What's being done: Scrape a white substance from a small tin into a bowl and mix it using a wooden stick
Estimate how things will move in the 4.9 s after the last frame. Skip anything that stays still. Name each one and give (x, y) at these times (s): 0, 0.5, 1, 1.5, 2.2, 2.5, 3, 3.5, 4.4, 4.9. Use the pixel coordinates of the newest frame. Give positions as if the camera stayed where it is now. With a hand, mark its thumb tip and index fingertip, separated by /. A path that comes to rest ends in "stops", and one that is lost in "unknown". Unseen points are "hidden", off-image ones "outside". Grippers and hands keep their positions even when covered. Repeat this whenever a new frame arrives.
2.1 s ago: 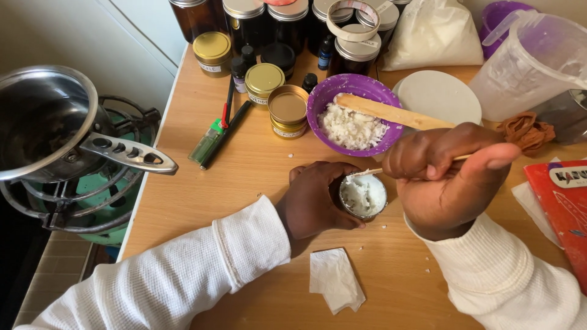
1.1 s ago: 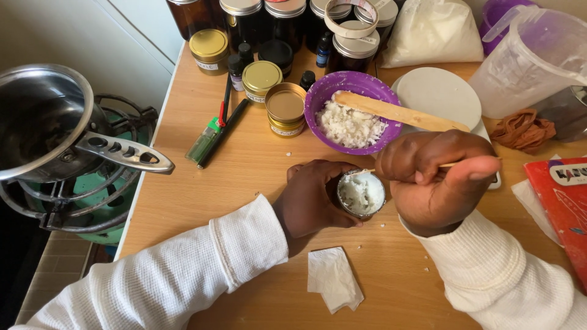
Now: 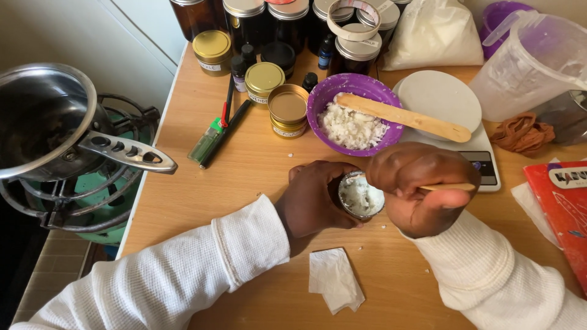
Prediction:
flat wooden stick: (413, 185) (407, 160) (399, 150) (426, 146) (412, 187) (413, 175) (407, 154) (405, 150) (410, 176) (407, 154)
left hand: (361, 228)/(363, 182) (360, 229)/(361, 179) (362, 227)/(360, 172) (360, 225)/(361, 163) (362, 226)/(360, 173) (361, 226)/(358, 170) stops
right hand: (458, 199)/(408, 195) (466, 151)/(412, 166) (440, 123)/(402, 155) (511, 124)/(439, 149) (438, 202)/(397, 194) (437, 179)/(402, 181) (438, 135)/(404, 155) (446, 129)/(402, 159) (432, 178)/(402, 183) (433, 137)/(404, 157)

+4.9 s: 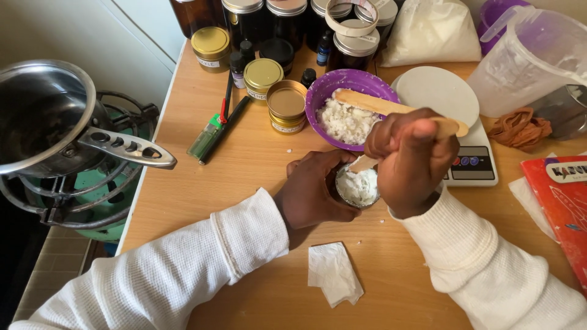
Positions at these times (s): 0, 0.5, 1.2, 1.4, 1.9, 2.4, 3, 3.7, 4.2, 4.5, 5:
flat wooden stick: (404, 145) (409, 141) (414, 167) (398, 168) (399, 139) (425, 140) (399, 183) (393, 139) (436, 140) (422, 154) (389, 166)
left hand: (357, 217)/(355, 161) (359, 215)/(349, 164) (357, 218)/(362, 160) (355, 215)/(357, 164) (355, 215)/(353, 162) (360, 225)/(359, 158) (357, 222)/(360, 171) (358, 222)/(357, 165) (362, 233)/(361, 166) (355, 226)/(361, 173) (353, 225)/(357, 176)
right hand: (429, 127)/(401, 149) (456, 113)/(412, 145) (443, 179)/(405, 174) (422, 178)/(390, 177) (423, 112)/(393, 139) (473, 123)/(421, 150) (402, 188)/(385, 189) (412, 119)/(390, 146) (478, 117)/(431, 147) (454, 145)/(415, 159) (397, 166)/(372, 171)

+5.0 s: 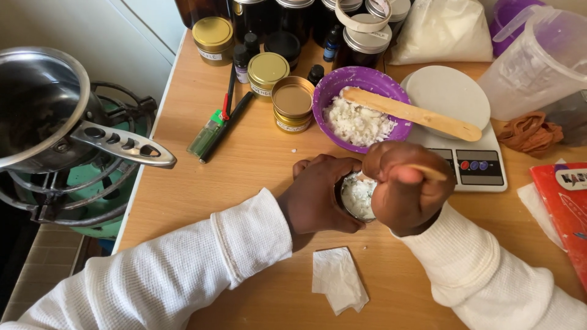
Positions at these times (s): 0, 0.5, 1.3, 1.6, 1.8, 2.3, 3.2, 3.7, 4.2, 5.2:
small open metal tin: (359, 196) (365, 198) (374, 192) (382, 120) (384, 75) (373, 93) (375, 93) (375, 89) (371, 88) (367, 84)
flat wooden stick: (404, 173) (416, 148) (498, 164) (530, 108) (518, 70) (462, 103) (467, 102) (465, 106) (473, 103) (484, 91)
left hand: (359, 230)/(364, 179) (367, 233)/(363, 168) (378, 222)/(374, 156) (371, 141)/(396, 81) (375, 91)/(408, 39) (370, 89)/(402, 71) (364, 94)/(401, 77) (366, 89)/(397, 71) (362, 83)/(393, 66) (349, 85)/(385, 52)
right hand: (414, 174)/(384, 178) (448, 122)/(411, 147) (558, 168)/(478, 170) outside/(514, 111) (586, 49)/(506, 59) (459, 92)/(444, 95) (447, 88)/(441, 95) (448, 97)/(444, 96) (464, 92)/(459, 96) (474, 79)/(469, 83)

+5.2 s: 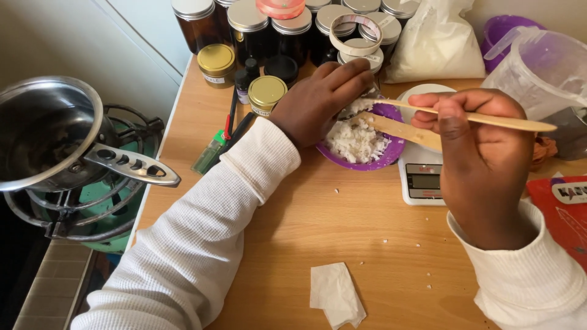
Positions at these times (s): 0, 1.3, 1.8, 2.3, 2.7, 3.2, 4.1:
small open metal tin: (358, 104) (362, 111) (363, 109) (364, 97) (363, 99) (363, 97) (341, 226)
flat wooden stick: (459, 114) (445, 123) (461, 108) (454, 111) (449, 124) (458, 101) (397, 127)
left hand: (341, 104)/(373, 74) (344, 99)/(378, 84) (351, 100)/(380, 89) (348, 94)/(374, 79) (350, 97)/(375, 78) (347, 98)/(374, 79) (343, 277)/(339, 196)
right hand: (448, 104)/(445, 106) (421, 113)/(428, 113) (453, 95)/(443, 102) (437, 100)/(432, 110) (429, 116)/(434, 115) (467, 81)/(454, 93) (386, 136)/(396, 106)

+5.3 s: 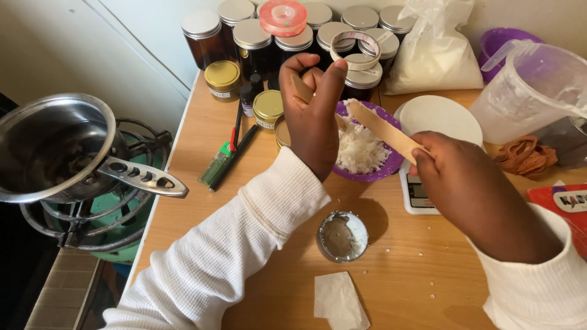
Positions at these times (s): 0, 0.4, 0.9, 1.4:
flat wooden stick: (390, 135) (371, 147) (379, 152) (368, 154)
flat wooden stick: (316, 103) (320, 100) (321, 103) (331, 110)
left hand: (336, 63)/(317, 64) (319, 47)/(310, 77) (287, 40)/(294, 79) (310, 56)/(309, 86)
right hand: (419, 153)/(410, 163) (397, 184)/(383, 161) (405, 187)/(393, 150) (381, 198)/(380, 151)

